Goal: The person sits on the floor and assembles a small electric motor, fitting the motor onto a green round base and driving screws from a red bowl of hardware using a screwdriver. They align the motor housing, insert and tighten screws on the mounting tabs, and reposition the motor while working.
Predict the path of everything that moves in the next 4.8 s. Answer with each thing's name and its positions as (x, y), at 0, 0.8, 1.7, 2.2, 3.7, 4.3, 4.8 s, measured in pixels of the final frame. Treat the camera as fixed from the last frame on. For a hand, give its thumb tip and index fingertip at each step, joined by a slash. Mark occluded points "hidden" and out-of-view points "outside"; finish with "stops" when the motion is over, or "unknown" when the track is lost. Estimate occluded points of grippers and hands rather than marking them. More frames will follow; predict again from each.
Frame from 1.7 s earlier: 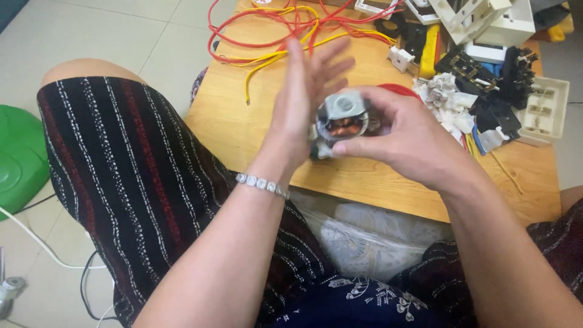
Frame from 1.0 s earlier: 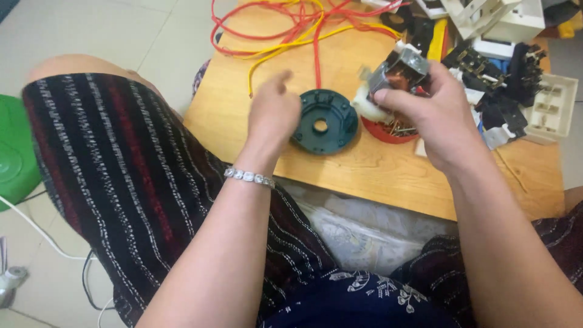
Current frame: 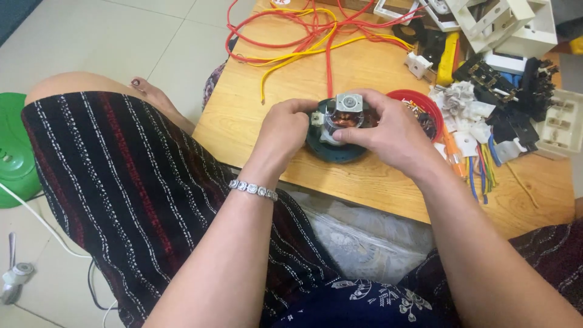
left hand: (299, 120)/(315, 105) (307, 118)/(308, 115) (309, 120)/(311, 118) (316, 131)/(319, 112) (350, 144)/(328, 97) (357, 143)/(333, 104) (358, 144)/(333, 111)
right hand: (335, 143)/(344, 99) (334, 145)/(341, 100) (339, 145)/(341, 106) (338, 146)/(342, 105) (375, 119)/(369, 116) (370, 142)/(367, 126) (371, 118)/(362, 128)

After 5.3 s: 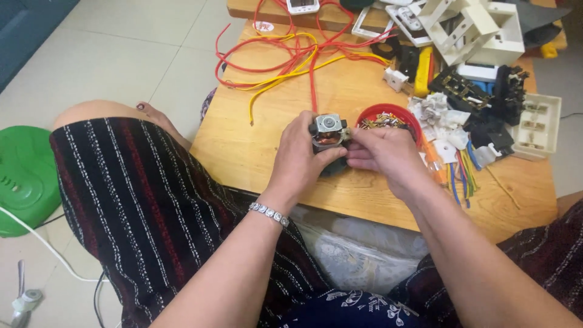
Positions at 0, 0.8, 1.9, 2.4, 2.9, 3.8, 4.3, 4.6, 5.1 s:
left hand: (349, 157)/(322, 125) (345, 151)/(318, 122) (301, 155)/(300, 140) (311, 147)/(303, 129) (309, 145)/(303, 126) (346, 154)/(328, 114) stops
right hand: (353, 130)/(350, 141) (355, 132)/(355, 124) (331, 152)/(338, 119) (334, 153)/(339, 118) (357, 147)/(356, 122) (354, 144)/(353, 125) (351, 149)/(353, 132) (357, 128)/(357, 136) (350, 132)/(356, 140)

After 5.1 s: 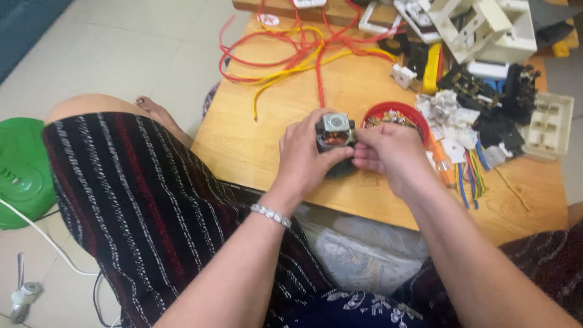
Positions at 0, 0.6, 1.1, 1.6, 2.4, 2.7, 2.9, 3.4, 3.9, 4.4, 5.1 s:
small electric motor with copper windings: (335, 132) (334, 130) (335, 132) (332, 136) (332, 136) (332, 136) (332, 136) (336, 133) (340, 139) (346, 144) (344, 144)
dark green round base: (336, 157) (336, 157) (336, 157) (336, 157) (336, 157) (336, 157) (336, 157) (336, 157) (336, 157) (345, 169) (346, 168)
left hand: (353, 155)/(333, 113) (352, 151)/(330, 113) (352, 154)/(330, 114) (234, 95)/(269, 82) (296, 84)/(323, 85) (300, 85)/(323, 90) (294, 80)/(310, 78) (354, 161)/(329, 110) (349, 161)/(325, 122) (356, 168)/(335, 127) (346, 169)/(332, 126)
right hand: (355, 129)/(361, 138) (364, 126)/(360, 128) (353, 137)/(358, 127) (388, 81)/(370, 77) (378, 73)/(331, 75) (376, 73)/(330, 76) (396, 61)/(354, 64) (355, 134)/(357, 135) (365, 125)/(365, 121) (379, 110)/(369, 88) (414, 149)/(420, 173)

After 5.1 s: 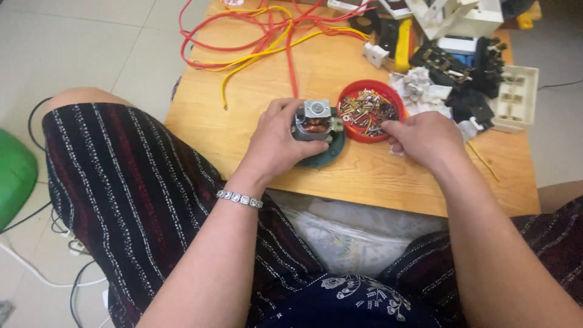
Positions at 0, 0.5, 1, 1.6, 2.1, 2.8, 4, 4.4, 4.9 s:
left hand: (322, 149)/(305, 106) (330, 160)/(319, 117) (337, 158)/(308, 94) (336, 153)/(304, 88) (336, 154)/(305, 91) (338, 154)/(306, 92) (335, 154)/(305, 97) stops
right hand: (388, 125)/(396, 148) (389, 95)/(395, 96) (378, 109)/(368, 106) (360, 111)/(354, 107) (356, 121)/(352, 114) (356, 118)/(354, 111) (355, 128)/(354, 120) (363, 111)/(362, 112) (355, 125)/(355, 126)

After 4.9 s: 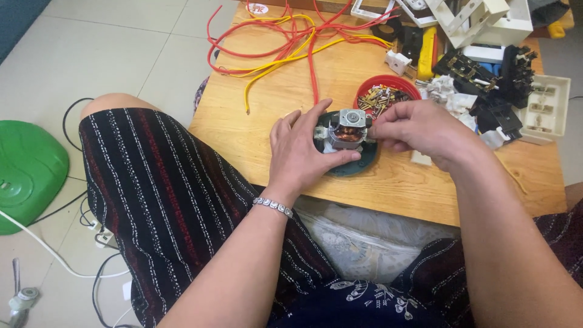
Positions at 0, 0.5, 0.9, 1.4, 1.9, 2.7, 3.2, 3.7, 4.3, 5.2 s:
small metal screw: hidden hidden hidden hidden (397, 97) (404, 99) (375, 123) (370, 129) (370, 131) (369, 134)
right hand: (377, 133)/(377, 134) (395, 116)/(393, 124) (392, 121)/(388, 118) (387, 127)/(379, 122) (404, 102)/(402, 98) (416, 103)/(409, 97) (384, 129)/(379, 121) (380, 134)/(377, 126) (381, 138)/(379, 130) (379, 140)/(376, 133)

